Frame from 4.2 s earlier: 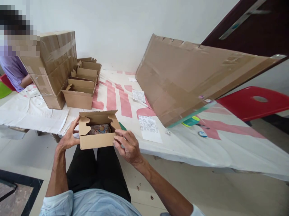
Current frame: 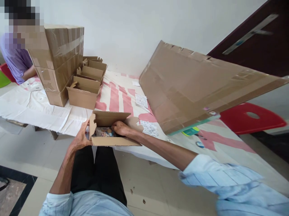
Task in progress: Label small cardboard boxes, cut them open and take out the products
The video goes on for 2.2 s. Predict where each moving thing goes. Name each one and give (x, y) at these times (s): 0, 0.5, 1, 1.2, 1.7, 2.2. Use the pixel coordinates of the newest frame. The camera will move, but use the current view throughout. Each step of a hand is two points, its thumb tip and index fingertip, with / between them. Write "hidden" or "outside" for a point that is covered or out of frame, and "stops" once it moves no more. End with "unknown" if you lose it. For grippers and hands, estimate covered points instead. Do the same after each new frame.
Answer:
cartoon-printed pencil pouch: (106, 132) (114, 122) (127, 101) (129, 95) (113, 83) (101, 97)
left hand: (97, 143)/(91, 118) (99, 142)/(91, 116) (96, 116)/(89, 100) (103, 112)/(97, 97) (94, 83)/(90, 79) (92, 97)/(87, 99)
right hand: (113, 128)/(114, 132) (125, 114)/(117, 114) (160, 81)/(143, 85) (170, 76)/(150, 78) (128, 85)/(119, 86) (107, 96)/(107, 98)

